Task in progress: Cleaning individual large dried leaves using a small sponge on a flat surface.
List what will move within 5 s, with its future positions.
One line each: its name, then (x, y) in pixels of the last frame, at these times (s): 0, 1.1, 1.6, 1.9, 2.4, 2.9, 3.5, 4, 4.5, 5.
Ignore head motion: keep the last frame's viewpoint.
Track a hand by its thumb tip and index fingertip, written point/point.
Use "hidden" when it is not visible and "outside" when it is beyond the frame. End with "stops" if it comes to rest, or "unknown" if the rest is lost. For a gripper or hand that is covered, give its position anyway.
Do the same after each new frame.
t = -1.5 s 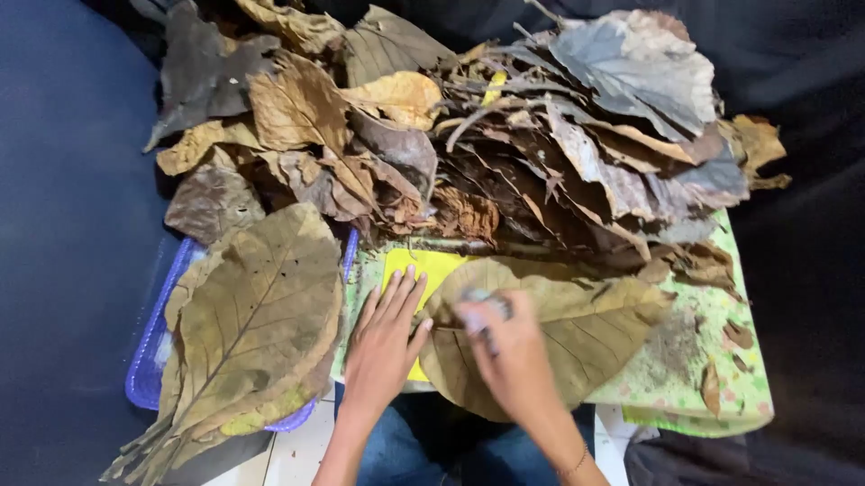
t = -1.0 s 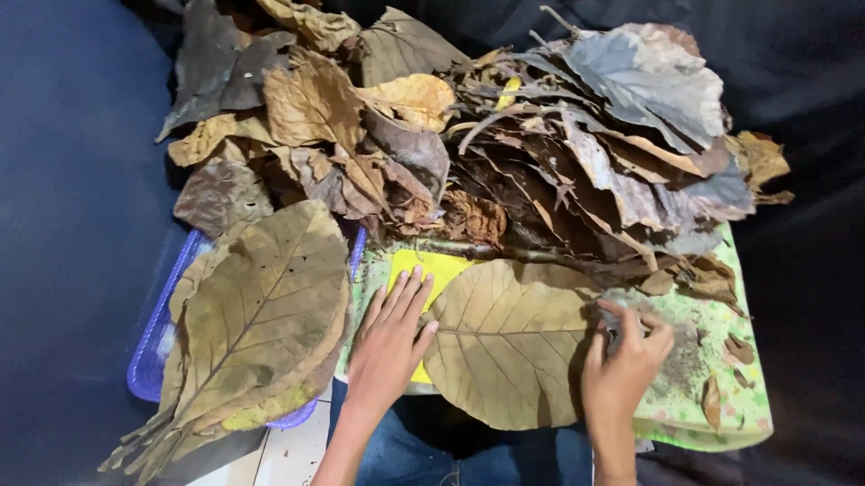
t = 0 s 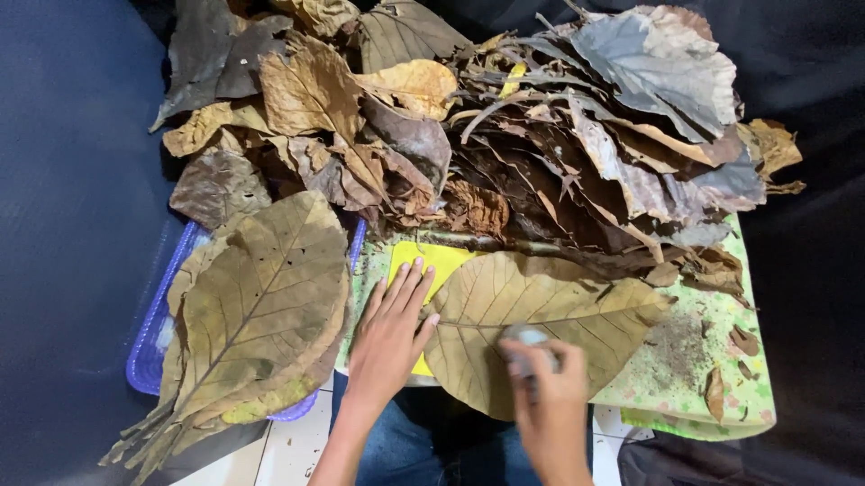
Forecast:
gray cloth sponge wad: (528, 351) (537, 331) (590, 308) (488, 305) (490, 279) (605, 280) (593, 330) (535, 350) (668, 333) (614, 332)
right hand: (518, 377)/(506, 341) (528, 348)/(517, 320) (580, 313)/(578, 293) (485, 315)/(473, 302) (487, 291)/(473, 268) (592, 295)/(590, 263) (586, 329)/(586, 309) (534, 365)/(529, 340) (662, 336)/(666, 316) (605, 326)/(605, 306)

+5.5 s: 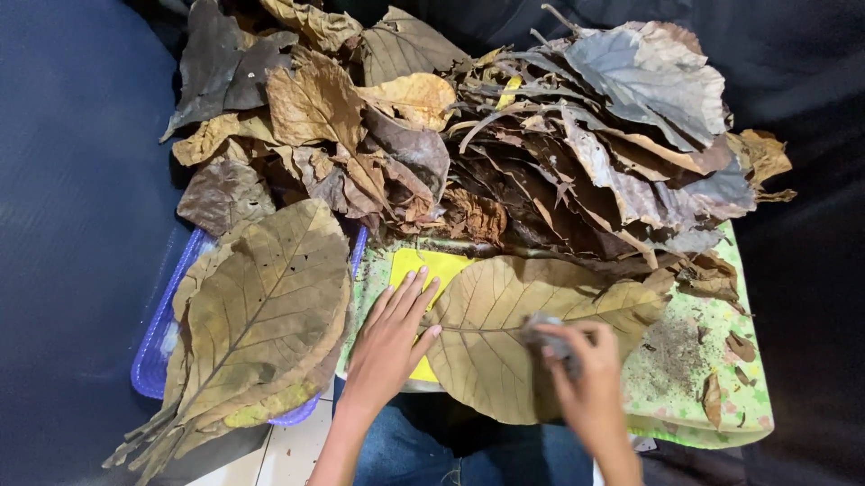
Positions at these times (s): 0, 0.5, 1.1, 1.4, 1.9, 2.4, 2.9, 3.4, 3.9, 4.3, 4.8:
gray cloth sponge wad: (551, 342) (691, 331) (690, 327) (684, 340) stops
large tan dried leaf: (541, 337) (542, 334) (542, 334) (542, 334) (541, 335) (545, 326) (434, 275) (193, 323) (220, 329) (231, 325) (242, 312)
left hand: (439, 328)/(435, 278) (439, 327)/(435, 279) (439, 327)/(432, 278) (437, 327)/(434, 278) (425, 323)/(430, 289) (419, 323)/(413, 321) (289, 378)/(276, 364) (106, 430)/(66, 407) (234, 371)/(198, 329) (241, 368)/(213, 326) (253, 363)/(231, 317)
right hand: (549, 354)/(541, 328) (684, 331)/(685, 311) (674, 315)/(682, 299) (681, 332)/(674, 284) (670, 331)/(657, 298) (702, 327)/(694, 290) (602, 228)/(602, 200) (267, 224)/(245, 168) (253, 315)/(228, 268) (262, 313)/(237, 265) (267, 302)/(251, 249)

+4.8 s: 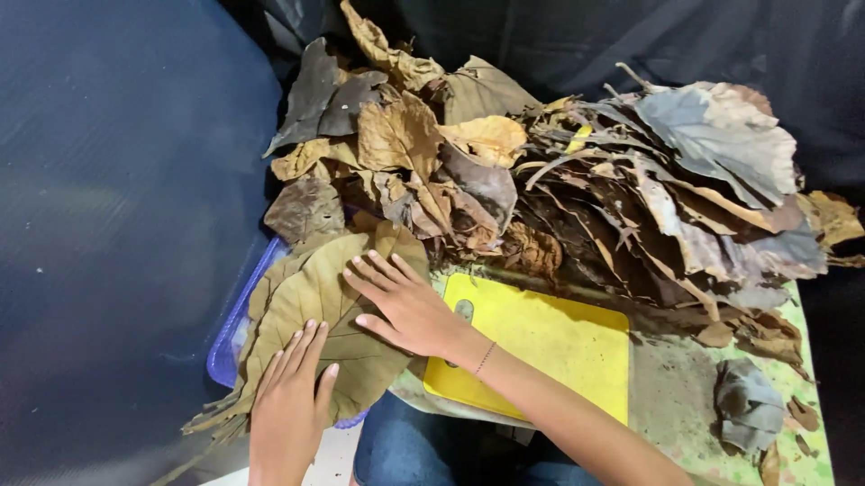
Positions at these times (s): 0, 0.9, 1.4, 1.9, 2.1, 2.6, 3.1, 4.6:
gray cloth sponge wad: (747, 404) (747, 404) (747, 404) (747, 404) (747, 404) (747, 404) (747, 404) (607, 376)
large tan dried leaf: (335, 324) (399, 339) stops
smaller gray dried leaf: (714, 138) (729, 159) (729, 152) (797, 125) outside (616, 387) (604, 397) (591, 397)
left hand: (333, 373)/(321, 328) (611, 135)/(610, 103) (632, 120)/(623, 125) (682, 91)/(683, 93) (701, 120)/(697, 118) (519, 370)/(517, 367) (529, 371)/(531, 329) (519, 382)/(507, 387)
right hand: (357, 319)/(349, 270) (820, 204)/(837, 191) (818, 186)/(834, 173) outside outside (686, 397)/(689, 392) (726, 397)/(765, 373) (601, 389)/(598, 363)

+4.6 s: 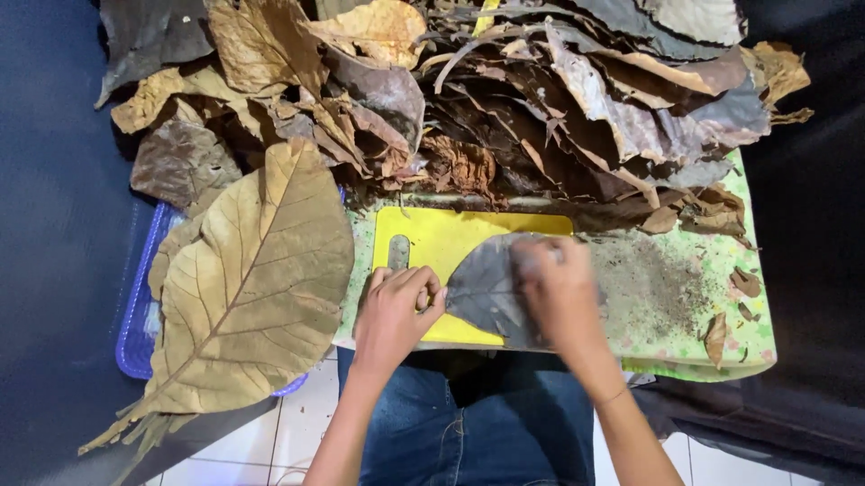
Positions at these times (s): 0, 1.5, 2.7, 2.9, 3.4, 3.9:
gray cloth sponge wad: (538, 263) (510, 268) (526, 239) (471, 296) (511, 296) (537, 269)
left hand: (441, 293)/(429, 301) (433, 295)/(432, 262) (437, 293)/(439, 240) (435, 294)/(437, 240) (456, 301)/(433, 240) (446, 290)/(435, 248)
right hand: (529, 278)/(522, 254) (500, 278)/(491, 257) (516, 245)/(512, 222) (471, 303)/(450, 284) (507, 302)/(491, 278) (525, 271)/(521, 249)

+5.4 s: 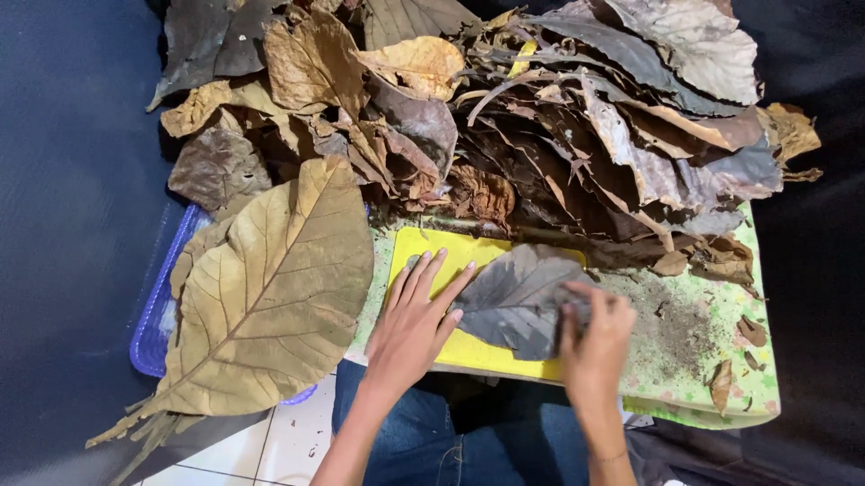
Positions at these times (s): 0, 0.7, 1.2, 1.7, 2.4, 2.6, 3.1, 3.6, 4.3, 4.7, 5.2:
gray cloth sponge wad: (578, 313) (615, 314) (576, 319) (513, 320) (544, 325) (605, 315) (555, 318) (544, 322) (584, 301) (521, 269) (503, 286)
right hand: (567, 306)/(571, 286) (607, 305)/(615, 284) (565, 317)/(566, 295) (505, 324)/(498, 296) (535, 324)/(532, 298) (598, 312)/(602, 291) (546, 314)/(545, 289) (529, 313)/(528, 288) (568, 293)/(567, 275) (520, 271)/(506, 255) (497, 289)/(484, 271)

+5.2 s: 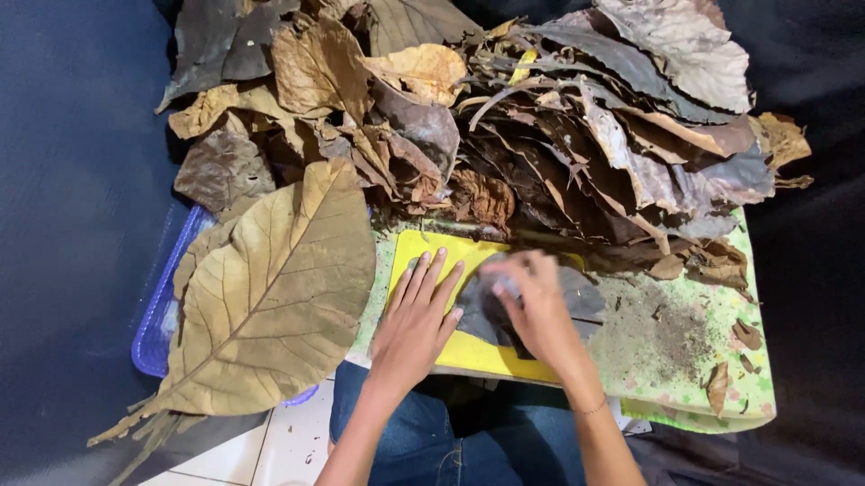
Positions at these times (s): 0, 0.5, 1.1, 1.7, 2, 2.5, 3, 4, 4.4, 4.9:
gray cloth sponge wad: (503, 288) (577, 281) (605, 283) (567, 273) (492, 297) (507, 305) (546, 312) (682, 329) stops
left hand: (460, 307)/(462, 265) (459, 307)/(462, 265) (460, 307)/(463, 265) (458, 307)/(461, 264) (455, 306)/(458, 264) (457, 310)/(452, 263) (455, 308)/(451, 259) (463, 312)/(460, 266) (463, 311)/(467, 297) (448, 311)/(461, 300)
right hand: (497, 291)/(484, 272) (569, 282)/(572, 265) (590, 286)/(596, 266) (558, 272)/(555, 253) (486, 302)/(475, 281) (501, 309)/(493, 284) (539, 316)/(532, 292) (643, 307)/(670, 286) (568, 289)/(576, 252) (587, 318)/(590, 328)

